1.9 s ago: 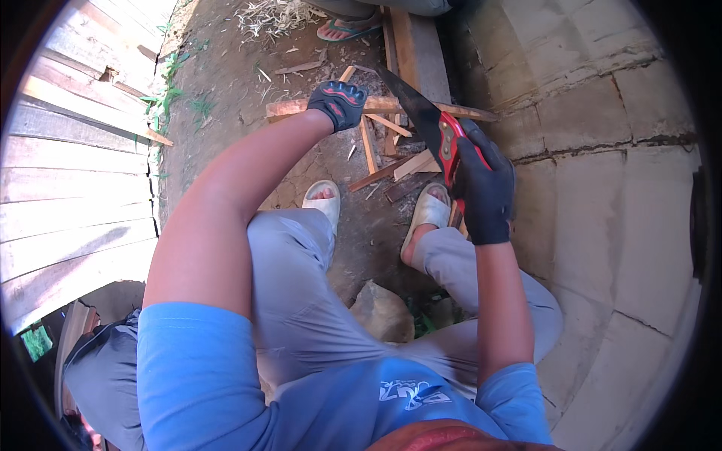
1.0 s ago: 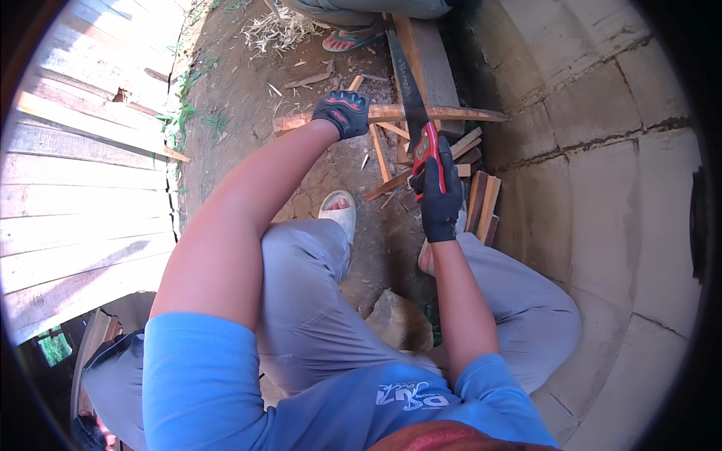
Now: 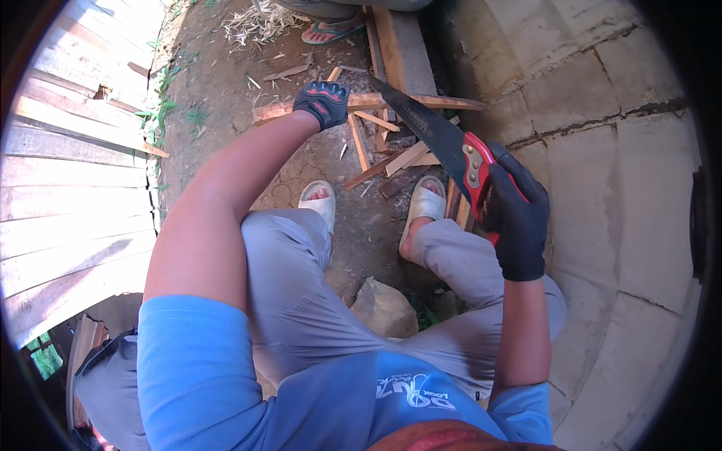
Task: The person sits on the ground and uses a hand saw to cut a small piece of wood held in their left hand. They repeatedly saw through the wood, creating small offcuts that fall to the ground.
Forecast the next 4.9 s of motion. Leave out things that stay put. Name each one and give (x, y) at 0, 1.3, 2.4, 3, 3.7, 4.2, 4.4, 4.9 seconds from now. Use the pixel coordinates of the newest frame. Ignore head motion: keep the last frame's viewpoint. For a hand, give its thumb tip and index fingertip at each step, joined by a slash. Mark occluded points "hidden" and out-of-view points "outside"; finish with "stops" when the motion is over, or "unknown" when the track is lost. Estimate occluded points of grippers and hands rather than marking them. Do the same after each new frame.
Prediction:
hand saw with red handle: (450, 148) (407, 123) (482, 109) (494, 100) (484, 97) (510, 106) (537, 133) (536, 151)
long wooden plank with a dark end: (370, 101) (380, 106) (386, 115) (387, 115) (377, 114) (387, 120) (399, 142) (399, 142)
left hand: (343, 106)/(340, 98) (362, 128)/(326, 113) (362, 145)/(347, 119) (353, 142)/(336, 115) (343, 139)/(324, 111) (358, 105)/(334, 71) (228, 315)/(221, 264) outside
right hand: (499, 171)/(493, 153) (414, 146)/(420, 127) (514, 105)/(502, 93) (521, 105)/(514, 89) (505, 109)/(500, 92) (540, 115)/(534, 99) (562, 139)/(556, 124) (558, 154)/(555, 141)

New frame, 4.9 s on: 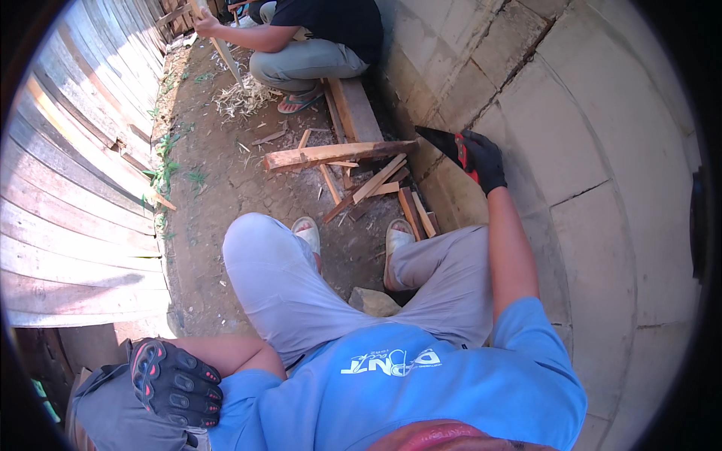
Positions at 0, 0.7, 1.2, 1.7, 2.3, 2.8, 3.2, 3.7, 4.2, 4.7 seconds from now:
left hand: (193, 374)/(188, 361) (322, 144)/(306, 124) (307, 178)/(298, 156) (318, 166)/(311, 154) (307, 166)/(298, 150) (301, 165)/(297, 152) stops

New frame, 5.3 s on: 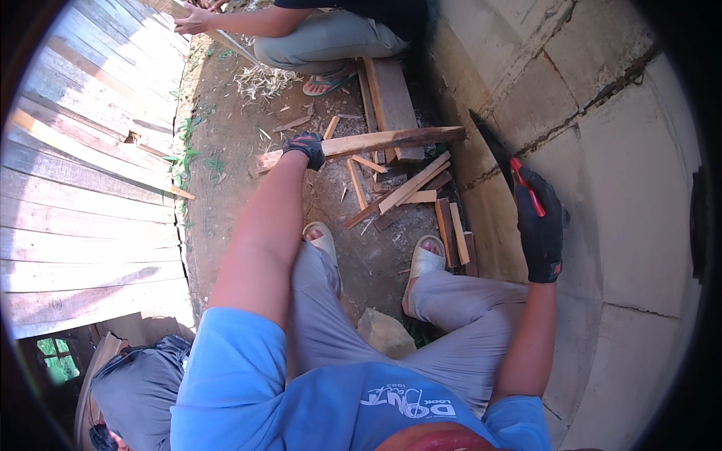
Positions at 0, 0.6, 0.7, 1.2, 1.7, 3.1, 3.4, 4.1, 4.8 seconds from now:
hand saw with red handle: (509, 166) (507, 168) (509, 171) (509, 166) (513, 164) (417, 203) (412, 200) (387, 182) (367, 155)
long wooden plank with a dark end: (363, 142) (362, 143) (363, 144) (362, 143) (364, 145) (363, 149) (361, 149) (353, 160) (351, 159)
left hand: (316, 165)/(317, 149) (316, 164)/(317, 149) (316, 164)/(318, 149) (312, 163)/(316, 147) (313, 160)/(312, 148) (332, 170)/(324, 152) (332, 168)/(323, 151) (340, 165)/(338, 162) (348, 162)/(347, 157)
right hand: (523, 190)/(525, 176) (521, 190)/(523, 175) (522, 190)/(524, 175) (523, 192)/(525, 178) (525, 190)/(528, 172) (428, 232)/(432, 201) (427, 228)/(432, 199) (419, 220)/(426, 195) (393, 167)/(398, 151)

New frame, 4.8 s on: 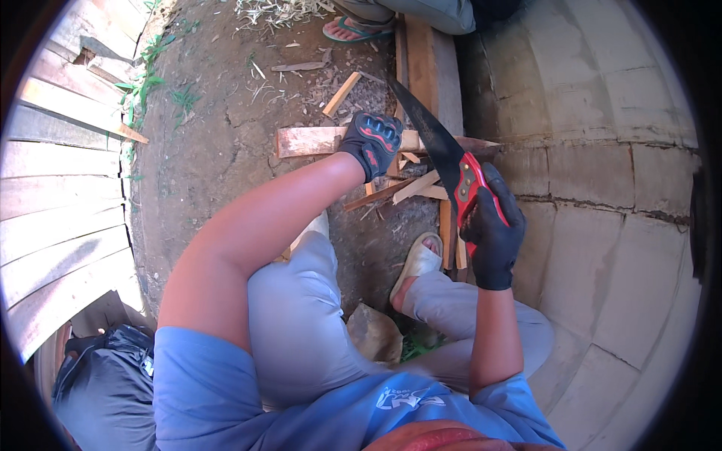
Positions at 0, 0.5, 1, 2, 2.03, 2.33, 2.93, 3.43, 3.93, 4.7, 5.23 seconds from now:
hand saw with red handle: (449, 160) (443, 145) (432, 153) (472, 238) (471, 238) (468, 206) (431, 133) (474, 247) (431, 130) (432, 141) (470, 243)
right hand: (484, 193)/(485, 171) (468, 161)/(470, 145) (447, 200)/(454, 179) (495, 299)/(508, 270) (496, 298)/(508, 270) (501, 256)/(506, 231) (452, 166)/(459, 147) (500, 304)/(507, 280) (447, 155)/(453, 139) (461, 172)/(466, 154) (497, 300)/(507, 275)

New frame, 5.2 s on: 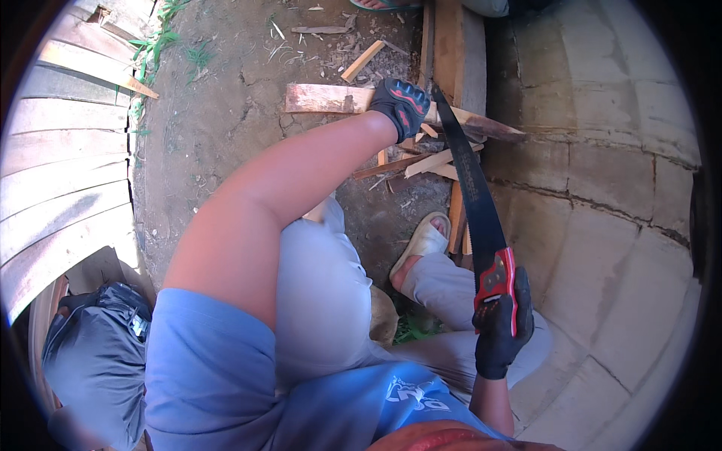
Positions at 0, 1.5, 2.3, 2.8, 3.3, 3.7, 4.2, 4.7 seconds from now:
hand saw with red handle: (483, 225) (448, 93) (448, 113) (467, 188) (490, 227) (465, 152) (458, 152) (479, 166)
left hand: (412, 111)/(410, 108) (413, 112)/(411, 109) (408, 114)/(405, 110) (407, 113)/(402, 110) (414, 106)/(411, 103) (410, 110)/(407, 107) (405, 111)/(404, 107) (401, 110)/(397, 100)
right hand: (504, 291)/(516, 266) (464, 107)/(473, 95) (470, 147)/(476, 130) (487, 240)/(493, 216) (510, 294)/(520, 268) (486, 194)/(494, 173) (475, 201)/(483, 179) (490, 205)/(493, 181)

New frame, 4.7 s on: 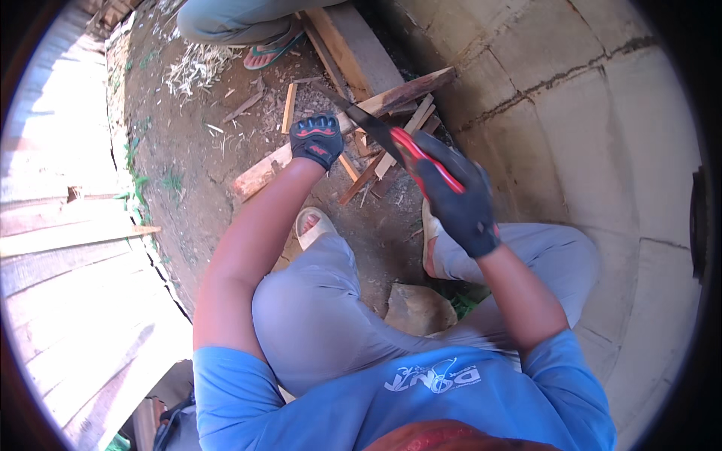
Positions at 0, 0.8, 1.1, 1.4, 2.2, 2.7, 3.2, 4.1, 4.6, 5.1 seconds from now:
hand saw with red handle: (393, 140) (435, 194) (349, 108) (410, 167) (362, 114) (418, 169) (362, 122) (359, 115) (399, 160) (357, 113)
right hand: (422, 166)/(419, 142) (459, 235)/(457, 206) (358, 124)/(361, 105) (443, 201)/(440, 176) (393, 133)/(390, 115) (465, 204)/(461, 178) (401, 143)/(400, 121) (387, 127)/(385, 111) (435, 194)/(432, 167) (381, 127)/(380, 109)

